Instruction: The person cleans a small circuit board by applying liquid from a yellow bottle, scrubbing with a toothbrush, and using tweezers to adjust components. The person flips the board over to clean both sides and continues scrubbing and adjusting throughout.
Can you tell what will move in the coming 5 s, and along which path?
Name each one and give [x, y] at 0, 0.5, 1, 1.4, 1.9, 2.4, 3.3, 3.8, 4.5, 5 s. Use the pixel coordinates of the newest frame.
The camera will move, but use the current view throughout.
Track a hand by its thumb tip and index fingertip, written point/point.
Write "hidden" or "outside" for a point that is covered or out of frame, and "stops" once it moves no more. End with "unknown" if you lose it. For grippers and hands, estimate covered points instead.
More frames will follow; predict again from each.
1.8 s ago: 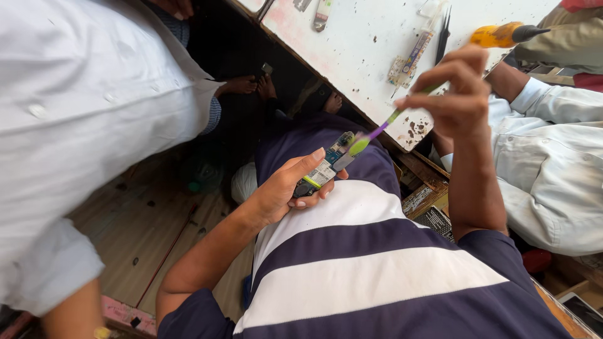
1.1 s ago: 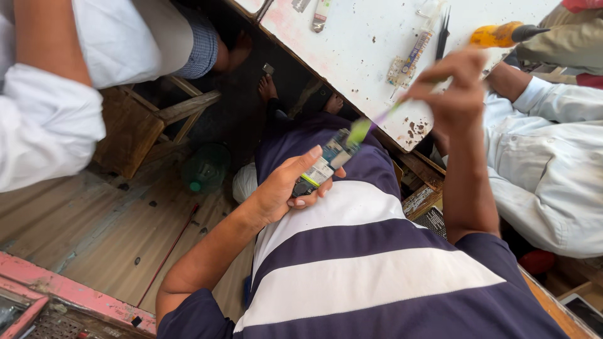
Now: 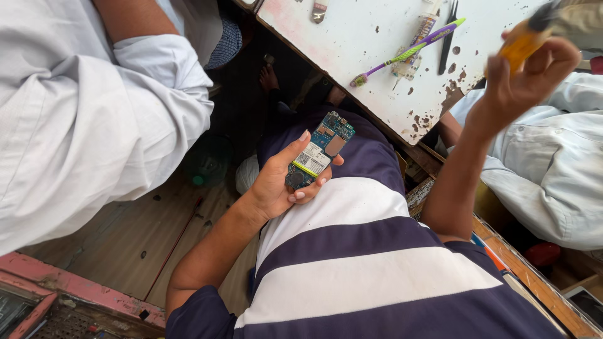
small circuit board: [319, 152] [325, 150] [324, 149] [324, 148] [325, 149] [325, 149] [326, 149] [328, 147] [325, 146] [331, 146]
green and purple toothbrush: [408, 53] [408, 53] [408, 53] [408, 53] [408, 53] [408, 53] [408, 53] [408, 53] [402, 59] [411, 94]
yellow bottle with needle tip: [526, 42] [466, 103] [425, 120] [423, 116] [430, 116] [427, 120] [549, 13] [513, 7] outside outside
left hand: [301, 132]/[337, 160] [307, 129]/[343, 162] [306, 129]/[342, 162] [306, 129]/[342, 160] [308, 129]/[343, 161] [308, 128]/[344, 161] [310, 127]/[344, 160] [311, 124]/[345, 155] [310, 121]/[343, 155] [319, 125]/[348, 159]
right hand: [492, 54]/[550, 38] [475, 120]/[508, 70] [436, 136]/[466, 91] [432, 131]/[464, 88] [439, 129]/[470, 88] [436, 131]/[465, 92] [540, 31]/[560, 15] [480, 11]/outside [397, 64]/[398, 52] [394, 101]/[395, 77]

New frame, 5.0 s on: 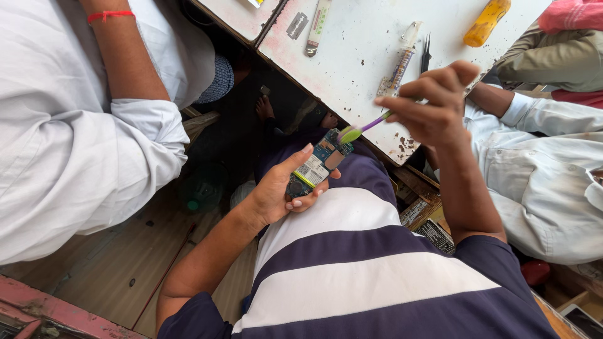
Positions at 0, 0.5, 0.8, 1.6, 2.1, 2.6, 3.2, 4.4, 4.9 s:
green and purple toothbrush: [387, 116] [368, 127] [379, 113] [381, 117] [389, 117] [379, 128] [397, 116] [383, 131] [381, 119]
left hand: [306, 145]/[335, 176] [309, 148]/[335, 178] [312, 152]/[336, 181] [310, 151]/[334, 179] [311, 152]/[336, 179] [313, 154]/[337, 180] [315, 153]/[341, 181] [317, 152]/[341, 181] [311, 152]/[336, 181]
right hand: [376, 121]/[375, 99] [368, 130]/[364, 113] [369, 111]/[370, 105] [375, 124]/[373, 109] [381, 122]/[380, 105] [376, 129]/[374, 112] [386, 121]/[386, 103] [379, 132]/[376, 115] [372, 121]/[371, 108]

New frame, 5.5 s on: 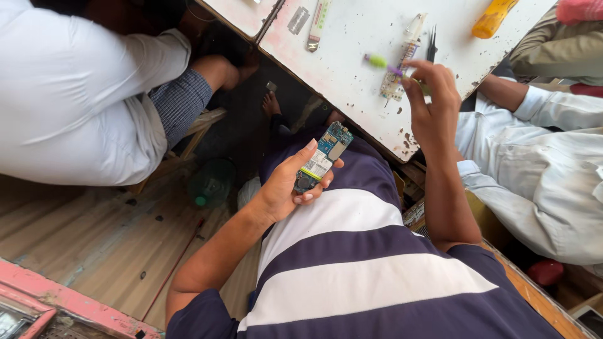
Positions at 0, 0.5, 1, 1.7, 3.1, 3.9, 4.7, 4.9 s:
small circuit board: [321, 158] [310, 145] [318, 134] [335, 136] [342, 132] [343, 131] [349, 143] [350, 143]
green and purple toothbrush: [407, 74] [363, 50] stops
black tweezers: [432, 47] [432, 47] [447, 96] [409, 134] [410, 124] [410, 124] [413, 111] [414, 112]
left hand: [309, 140]/[338, 164] [293, 128]/[329, 146] [295, 119]/[341, 133] [315, 126]/[352, 130] [331, 137]/[351, 119] [334, 135]/[353, 124] [332, 134]/[366, 136] [333, 135]/[366, 137]
right hand: [404, 82]/[410, 66] [449, 70]/[460, 56] [454, 89]/[456, 75] [368, 124]/[381, 117] [375, 121]/[393, 105] [372, 122]/[392, 104] [387, 113]/[402, 98] [387, 114]/[403, 101]

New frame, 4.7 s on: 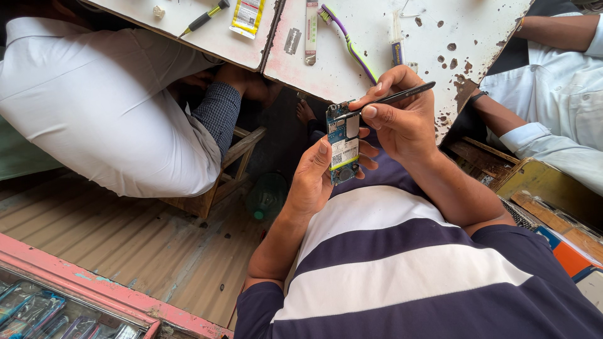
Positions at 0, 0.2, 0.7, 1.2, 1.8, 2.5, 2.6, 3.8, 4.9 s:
small circuit board: [343, 143] [344, 143] [344, 143] [347, 146] [348, 147] [350, 147] [349, 147] [339, 157] [341, 157]
black tweezers: [386, 101] [387, 102] [396, 110] [417, 106] [418, 107] [421, 105] [420, 105] [422, 112] [421, 116]
left hand: [322, 140]/[361, 132] [323, 141]/[362, 133] [322, 142]/[362, 133] [328, 149]/[362, 133] [332, 150]/[364, 135] [336, 150]/[364, 134] [336, 150]/[364, 134] [314, 151]/[352, 155] [318, 151]/[355, 158]
right hand: [371, 106]/[383, 89] [372, 107]/[385, 90] [374, 116]/[390, 98] [386, 115]/[408, 92] [389, 119]/[410, 94] [391, 117]/[412, 94] [390, 116]/[412, 94] [391, 124]/[393, 107] [393, 127]/[389, 111]

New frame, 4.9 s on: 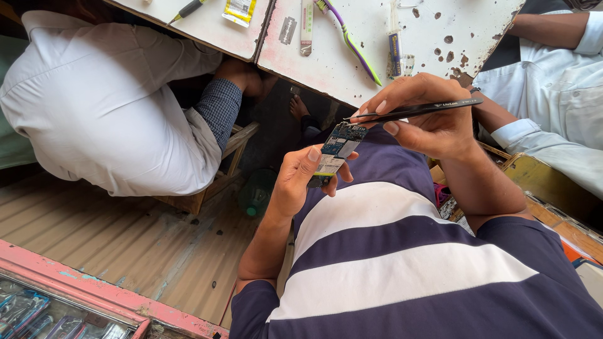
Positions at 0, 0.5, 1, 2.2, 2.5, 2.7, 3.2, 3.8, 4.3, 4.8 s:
black tweezers: [416, 111] [396, 143] [385, 148] [381, 146] [383, 146] [389, 142] [417, 88] [415, 85] [413, 90] [413, 92]
right hand: [389, 122]/[384, 107] [368, 131]/[368, 129] [364, 135]/[356, 133] [354, 134]/[356, 132] [357, 134]/[359, 131] [362, 134]/[367, 127] [397, 102]/[398, 89] [401, 95]/[397, 82] [397, 103]/[395, 86] [397, 109]/[397, 86]

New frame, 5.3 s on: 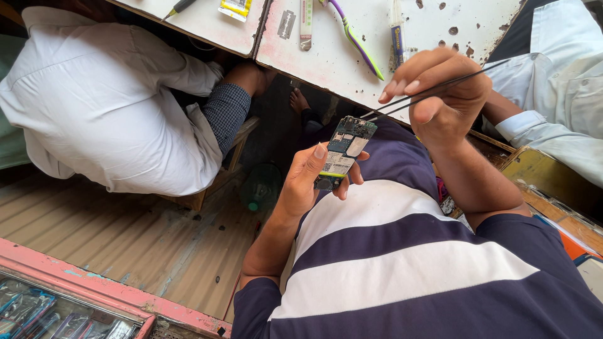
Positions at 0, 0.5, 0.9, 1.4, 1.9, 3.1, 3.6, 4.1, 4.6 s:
small circuit board: [344, 153] [347, 153] [348, 153] [350, 153] [351, 154] [346, 138] stops
black tweezers: [433, 90] [422, 76] [422, 71] [425, 72] [430, 70] [388, 121] [385, 119] stops
left hand: [318, 145]/[360, 151] [322, 148]/[362, 152] [325, 150]/[362, 152] [328, 152]/[363, 152] [330, 150]/[364, 154] [323, 133]/[326, 83] stops
right hand: [429, 115]/[418, 88] [408, 91]/[406, 79] [407, 86]/[405, 74] [402, 92]/[405, 82] [413, 84]/[412, 78] [371, 120]/[377, 106] [369, 119]/[374, 106] stops

